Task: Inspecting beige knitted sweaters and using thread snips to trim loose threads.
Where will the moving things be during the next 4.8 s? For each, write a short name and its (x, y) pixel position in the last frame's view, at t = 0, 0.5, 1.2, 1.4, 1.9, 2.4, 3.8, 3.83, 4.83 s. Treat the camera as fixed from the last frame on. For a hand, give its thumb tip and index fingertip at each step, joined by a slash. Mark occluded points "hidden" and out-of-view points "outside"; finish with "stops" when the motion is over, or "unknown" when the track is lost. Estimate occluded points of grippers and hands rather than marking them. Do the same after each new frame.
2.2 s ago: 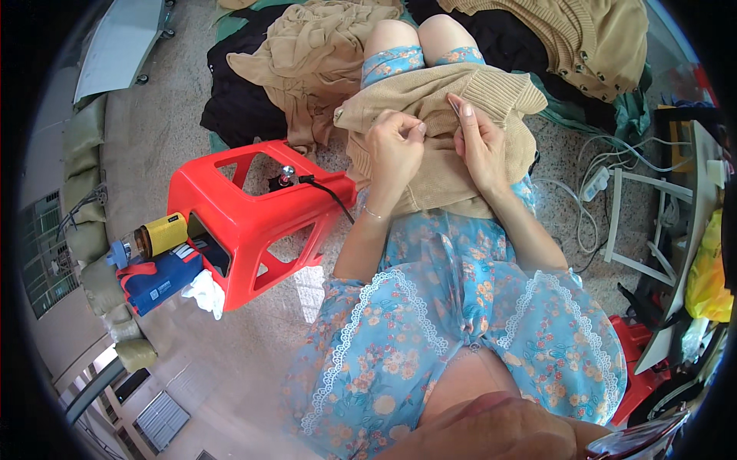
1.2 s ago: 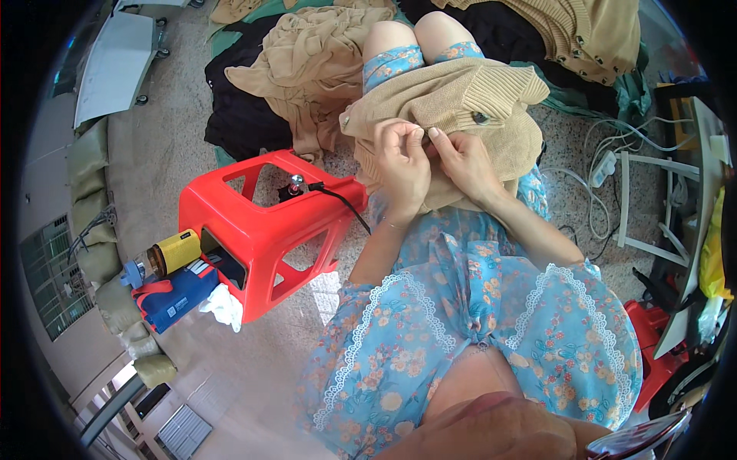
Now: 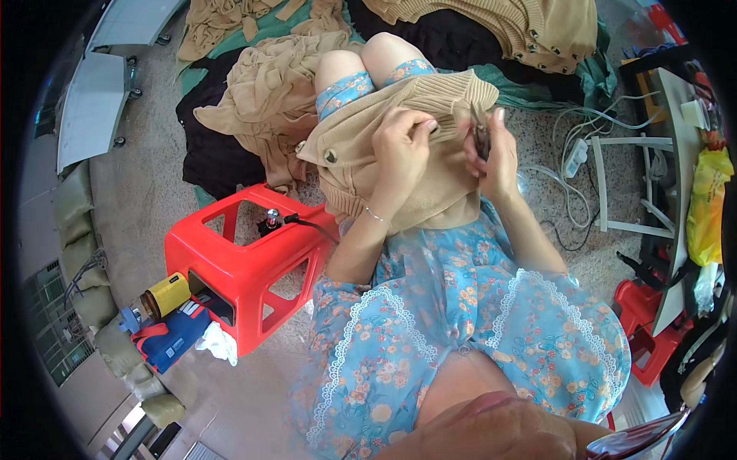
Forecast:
metal thread snips: (481, 138) (448, 154) (445, 151) (445, 151) (486, 142) (467, 147) (429, 149) stops
left hand: (431, 122)/(428, 117) (426, 127)/(426, 131) (422, 125)/(423, 132) (423, 127)/(423, 133) (442, 130)/(431, 121) (437, 151)/(430, 138) (414, 131)/(416, 131) (414, 130)/(415, 131) (416, 136)/(415, 137)
right hand: (488, 109)/(463, 128) (453, 132)/(442, 163) (450, 135)/(443, 164) (449, 133)/(442, 162) (499, 131)/(470, 146) (474, 123)/(444, 136) (438, 146)/(425, 166) stops

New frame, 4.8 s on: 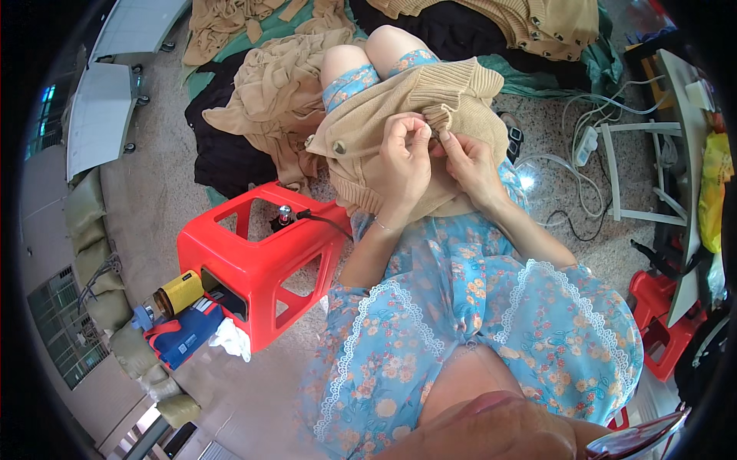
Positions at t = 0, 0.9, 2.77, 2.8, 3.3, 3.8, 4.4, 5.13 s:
metal thread snips: (438, 140) (405, 146) hidden hidden hidden hidden hidden hidden
beige knitted cardigan: (412, 129) (400, 143) (302, 153) (352, 93) (399, 115) stops
left hand: (423, 127)/(422, 127) (324, 171)/(323, 173) (130, 101)/(135, 98) (196, 79)/(199, 75) (286, 133)/(309, 136) (318, 144)/(307, 135) (323, 179)/(319, 181) (340, 162)/(340, 167)
right hand: (444, 134)/(434, 155) (376, 148)/(379, 128) unknown

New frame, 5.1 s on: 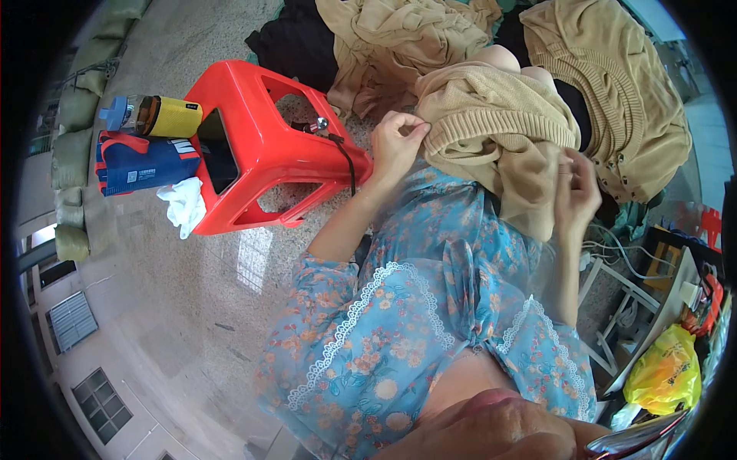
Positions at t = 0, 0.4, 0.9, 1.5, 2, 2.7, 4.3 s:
metal thread snips: hidden (456, 161) (442, 171) (446, 174) (445, 164) hidden hidden
beige knitted cardigan: (502, 136) (504, 136) (501, 139) (502, 141) (502, 132) (499, 130) (536, 45)
left hand: (422, 125)/(417, 128) (414, 132)/(413, 135) (417, 147)/(417, 146) (417, 154)/(417, 152) (421, 145)/(420, 145) (473, 160)/(478, 124) unknown
right hand: (565, 158)/(566, 150) (465, 141)/(445, 168) (447, 152)/(436, 181) (450, 154)/(437, 182) (451, 147)/(439, 171) (557, 150)/(570, 140) unknown

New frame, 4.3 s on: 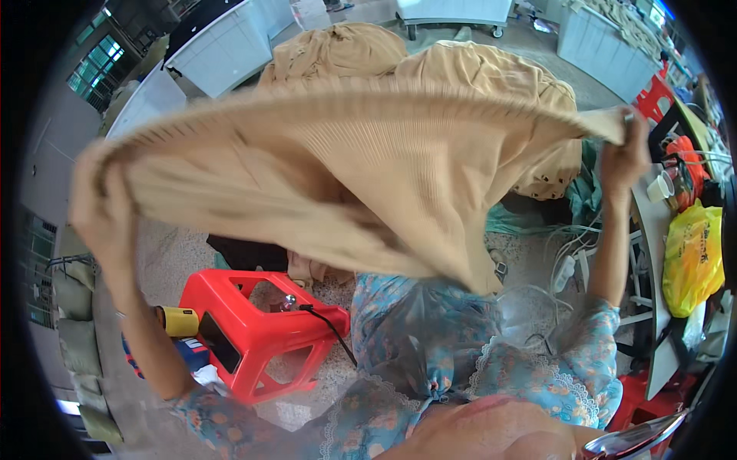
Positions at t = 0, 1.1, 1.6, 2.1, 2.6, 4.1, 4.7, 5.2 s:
metal thread snips: hidden hidden hidden hidden (431, 196) (464, 199) (429, 187) (440, 199)
beige knitted cardigan: (374, 167) (605, 27) (480, 111) stops
beige knitted cardigan: hidden hidden hidden hidden hidden (326, 199) (350, 203) (399, 211)
left hand: (113, 163)/(111, 142) outside (370, 187)/(372, 182) (374, 179)/(496, 227) (381, 209)/(420, 233) (328, 214)/(327, 211) unknown

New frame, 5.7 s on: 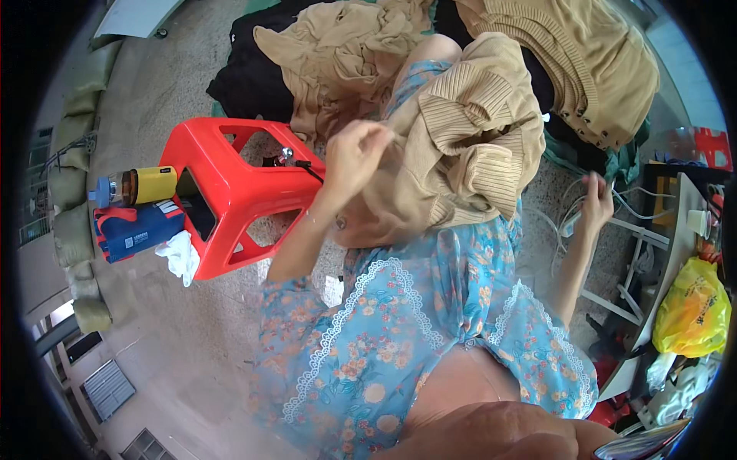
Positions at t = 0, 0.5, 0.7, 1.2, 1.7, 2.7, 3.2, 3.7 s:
metal thread snips: (512, 99) (519, 117) (583, 107) (588, 106) (576, 137) (573, 184) (565, 120) (567, 95)
beige knitted cardigan: (455, 144) (428, 148) (437, 138) (448, 136) (434, 130) (476, 133) (473, 133) (464, 118)
left hand: (385, 135)/(383, 132) (333, 108)/(338, 108) (350, 67)/(355, 68) (338, 157)/(348, 170) (276, 104)/(286, 103) (476, 91)/(479, 98) (485, 72)/(490, 81) (490, 146)/(480, 93)
right hand: (593, 175)/(592, 173) (501, 116)/(505, 106) (563, 93)/(562, 95) (574, 93)/(571, 103) (562, 119)/(565, 114) (558, 164)/(556, 162) (540, 111)/(536, 111) (548, 85)/(541, 95)

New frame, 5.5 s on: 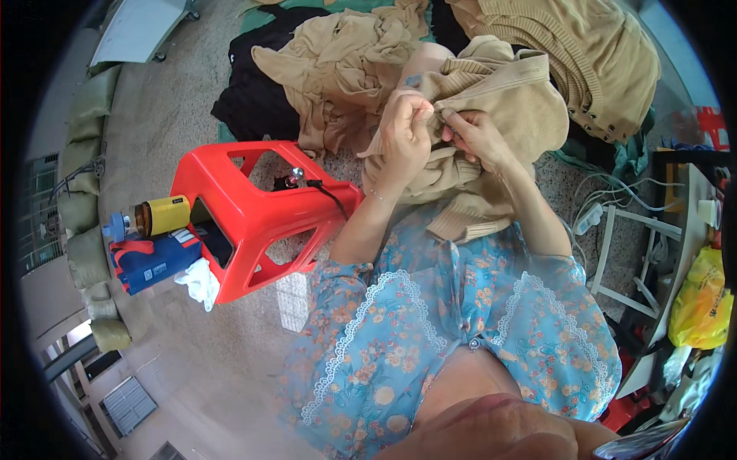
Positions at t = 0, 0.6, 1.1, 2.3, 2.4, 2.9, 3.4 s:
metal thread snips: (443, 121) (456, 138) (497, 141) (565, 87) (569, 96) (529, 148) (517, 148)
beige knitted cardigan: (478, 127) (459, 131) (430, 131) (468, 132) (471, 131) (456, 123) (455, 126)
left hand: (422, 104)/(419, 108) (364, 173)/(369, 183) (247, 129)/(253, 104) (409, 175)/(420, 163) (374, 162)/(382, 155) (496, 168)/(501, 137) (479, 166)/(475, 150)
right hand: (444, 110)/(445, 137) (425, 141)/(424, 134) (465, 132)/(466, 116) (553, 75)/(545, 91) (552, 89)/(548, 103) (516, 152)/(510, 155) (502, 145)/(498, 150)

